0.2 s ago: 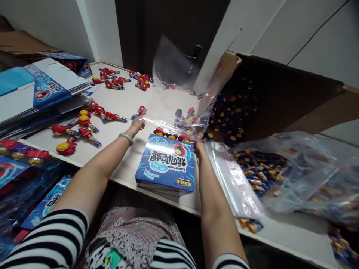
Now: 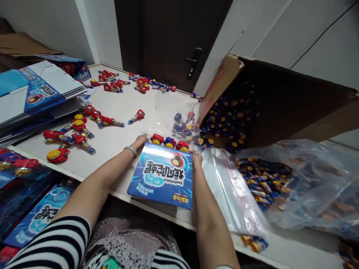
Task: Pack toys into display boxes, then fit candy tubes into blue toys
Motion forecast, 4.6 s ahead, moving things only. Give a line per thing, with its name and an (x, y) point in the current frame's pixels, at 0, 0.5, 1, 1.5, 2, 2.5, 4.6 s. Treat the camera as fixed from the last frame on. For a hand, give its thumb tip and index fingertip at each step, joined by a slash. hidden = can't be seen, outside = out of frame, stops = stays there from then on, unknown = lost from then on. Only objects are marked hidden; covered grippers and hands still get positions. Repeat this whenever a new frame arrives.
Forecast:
clear plastic bag: (175, 120) (174, 131) (168, 135) (172, 135) (172, 137) (170, 158) (156, 184)
right hand: (189, 146)/(189, 148) (184, 152)/(184, 153) (189, 165)/(190, 156) (192, 147)/(191, 149) (194, 158)/(191, 160) (192, 205)/(189, 201) (178, 234)/(170, 231)

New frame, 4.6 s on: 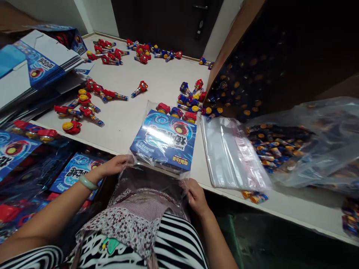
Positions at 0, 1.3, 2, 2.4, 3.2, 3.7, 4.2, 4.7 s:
clear plastic bag: (164, 149) (172, 156) (172, 155) (171, 154) (164, 151) (168, 165) (163, 164) (166, 170)
blue display box filled with toys: (165, 139) (166, 153) (166, 153) (163, 160) stops
right hand: (185, 187)/(177, 185) (194, 201)/(206, 189) (209, 201)/(225, 189) (211, 190)/(210, 187) (113, 197)/(114, 193) unknown

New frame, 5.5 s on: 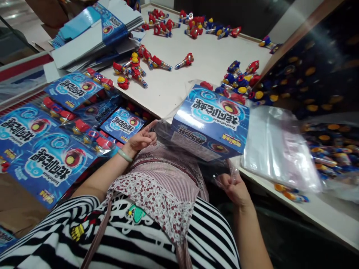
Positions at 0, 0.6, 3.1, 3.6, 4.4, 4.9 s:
clear plastic bag: (205, 133) (207, 130) (224, 101) (217, 96) (96, 90) (86, 95)
blue display box filled with toys: (212, 122) (212, 123) (226, 103) (219, 98) (90, 94) (78, 94)
left hand: (152, 140)/(159, 126) (156, 135)/(161, 122) (192, 99)/(194, 98) (213, 78)/(218, 83) (73, 87)/(81, 85) (72, 90)/(77, 93)
right hand: (225, 182)/(221, 159) (220, 176)/(223, 160) unknown

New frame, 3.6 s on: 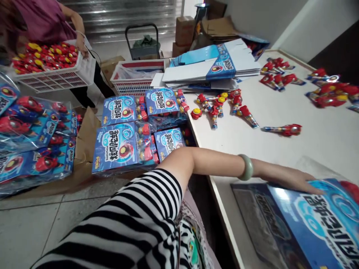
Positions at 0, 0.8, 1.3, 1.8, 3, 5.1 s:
clear plastic bag: (309, 217) (175, 129) (166, 125) (171, 133) (175, 133) (175, 133)
blue display box filled with toys: (311, 223) (171, 131) (163, 125) (170, 133) (174, 132) (174, 132)
left hand: (321, 194)/(325, 202) (160, 110)/(165, 108) (157, 107)/(159, 108) (168, 115)/(171, 114) unknown

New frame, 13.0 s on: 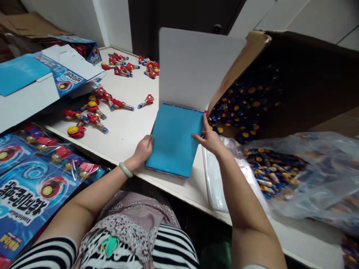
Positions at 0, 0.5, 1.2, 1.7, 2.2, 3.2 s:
foldable blue and white display carton: (178, 127) (172, 137) (171, 143) (177, 143) stops
red toy with candy tube: (147, 101) (147, 101) (147, 101) (147, 101) (148, 102) (188, 128)
red toy with candy tube: (101, 93) (101, 93) (101, 93) (100, 87) (109, 89) (149, 112)
left hand: (153, 138)/(155, 139) (151, 145)/(156, 136) (169, 161)/(168, 153) (105, 94)/(102, 92) (113, 88)/(108, 91) (152, 126)/(148, 118)
right hand: (193, 134)/(205, 113) (182, 139)/(185, 139) (176, 145)/(174, 142) (146, 115)/(144, 114) (142, 98)/(148, 92) (182, 129)/(191, 116)

